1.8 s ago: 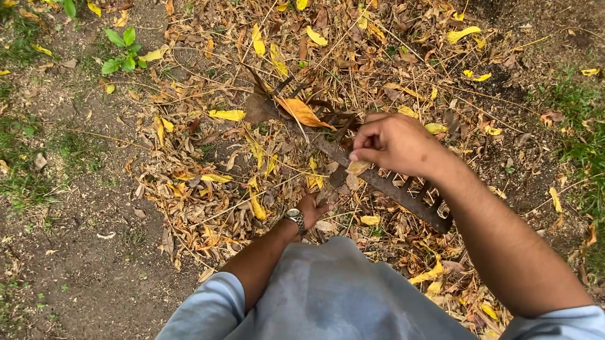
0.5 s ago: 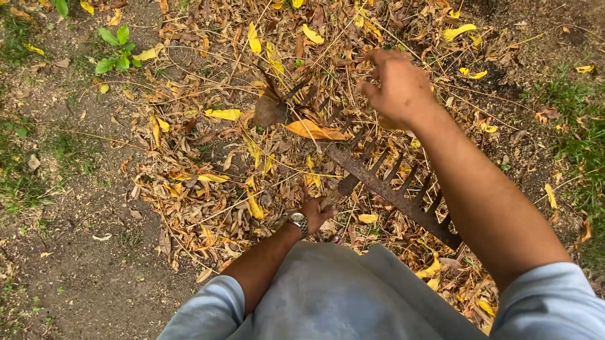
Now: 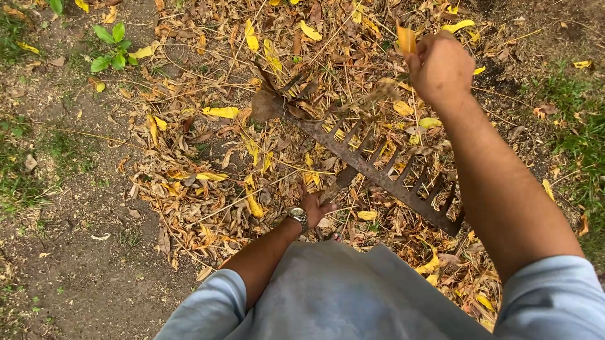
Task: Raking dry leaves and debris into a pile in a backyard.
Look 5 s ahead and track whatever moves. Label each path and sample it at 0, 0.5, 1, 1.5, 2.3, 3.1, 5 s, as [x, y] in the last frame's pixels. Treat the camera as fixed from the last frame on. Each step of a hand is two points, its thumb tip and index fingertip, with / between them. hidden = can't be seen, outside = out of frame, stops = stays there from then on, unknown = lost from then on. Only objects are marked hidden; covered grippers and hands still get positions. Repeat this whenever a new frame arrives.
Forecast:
metal rake with wooden handle: [354, 168] [360, 175] [365, 177] [363, 176] [367, 175] [364, 171] [348, 191]
broad brown dry leaf: [266, 106] [270, 111] [279, 107] [276, 107] [281, 103] hidden hidden
left hand: [337, 206]/[323, 189] [342, 209]/[329, 192] [341, 210]/[330, 194] [341, 211]/[330, 194] [345, 209]/[335, 194] [344, 208]/[336, 193] [344, 153]/[346, 168]
right hand: [403, 63]/[418, 54] [308, 81]/[316, 77] [354, 80]/[362, 75] [390, 60]/[397, 54] [329, 95]/[347, 81] [328, 109]/[339, 97] unknown

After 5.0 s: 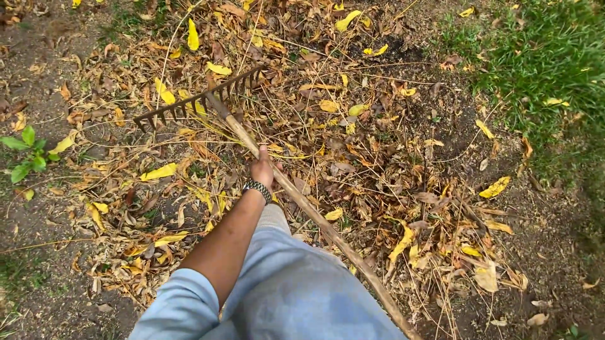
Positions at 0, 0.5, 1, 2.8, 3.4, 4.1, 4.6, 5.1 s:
metal rake with wooden handle: [279, 178] [253, 156] [239, 142] [332, 88] [369, 46] [363, 46] [362, 90] [354, 156]
left hand: [262, 145]/[271, 158] [267, 161]/[271, 162] [268, 173]/[271, 175] [342, 113]/[343, 116] [374, 68]/[372, 75] [369, 75]/[359, 69] [373, 119]/[368, 122] [365, 182]/[360, 189]

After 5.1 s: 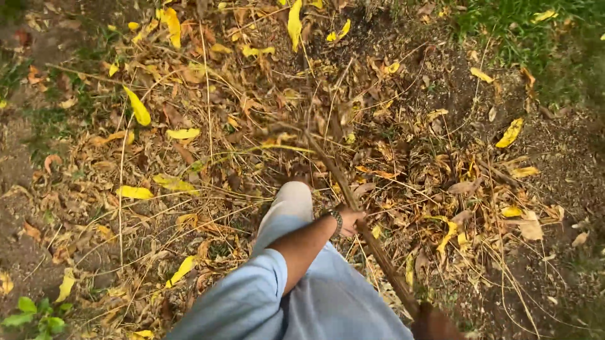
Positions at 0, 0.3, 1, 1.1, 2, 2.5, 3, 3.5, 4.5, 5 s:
metal rake with wooden handle: [342, 184] [342, 209] [320, 99] [315, 94] [334, 190] [353, 223] [361, 180] [400, 82] [388, 208] [390, 247]
left hand: [366, 211]/[362, 216] [371, 246]/[367, 252] [324, 183]/[322, 181] [313, 189]/[311, 188] [343, 221]/[340, 220] [371, 249]/[368, 252] [374, 220]/[368, 212] [363, 190]/[360, 191] [381, 241]/[376, 240] [403, 286]/[399, 287]
right hand: [416, 310]/[420, 304] [409, 336]/[414, 331] [338, 157]/[348, 164] [335, 150]/[343, 156] [384, 288]/[385, 279] outside [390, 321]/[398, 314] [393, 150]/[402, 149] [404, 325]/[405, 316] unknown

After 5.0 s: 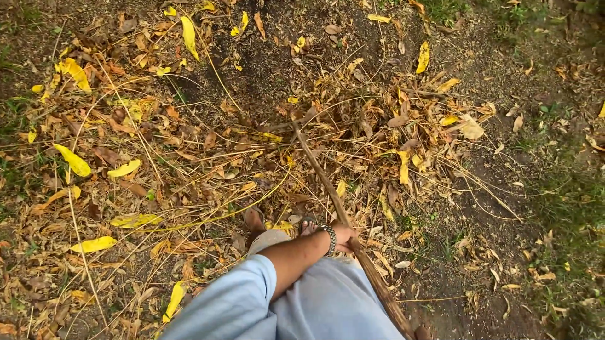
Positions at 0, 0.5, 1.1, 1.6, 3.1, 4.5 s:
metal rake with wooden handle: [337, 203] [347, 150] [324, 76] [328, 95] [328, 163] [187, 156]
left hand: [359, 233]/[357, 236] [359, 194]/[354, 183] [295, 210]/[293, 211] [283, 185]/[284, 183] [365, 215]/[354, 209] [242, 201]/[243, 199]

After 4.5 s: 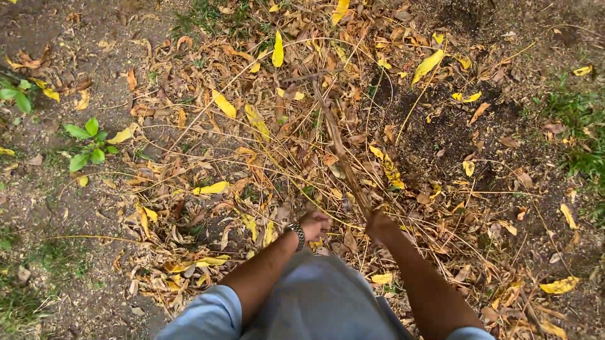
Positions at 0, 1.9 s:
metal rake with wooden handle: [340, 151] [371, 216]
left hand: [332, 221]/[332, 218] [387, 286]/[381, 272]
right hand: [372, 227]/[377, 223] outside

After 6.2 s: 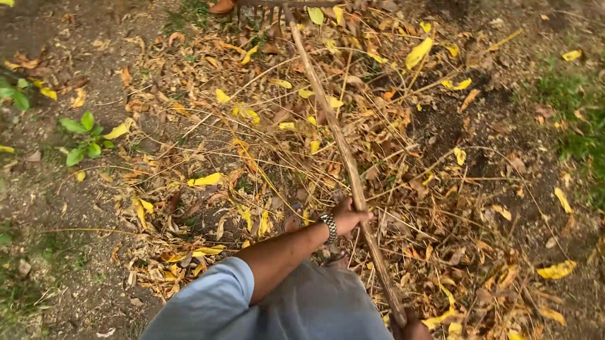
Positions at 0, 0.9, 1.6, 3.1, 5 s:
metal rake with wooden handle: [345, 151] [301, 146] [324, 202] [267, 81] [294, 148]
left hand: [372, 213]/[359, 200] [314, 205]/[314, 201] [351, 220]/[349, 223] [310, 173]/[311, 173] [321, 167]/[316, 168]
right hand: [390, 303]/[399, 299] [338, 190]/[354, 210] [410, 320]/[417, 309] [320, 142]/[326, 140] [394, 249]/[395, 238]

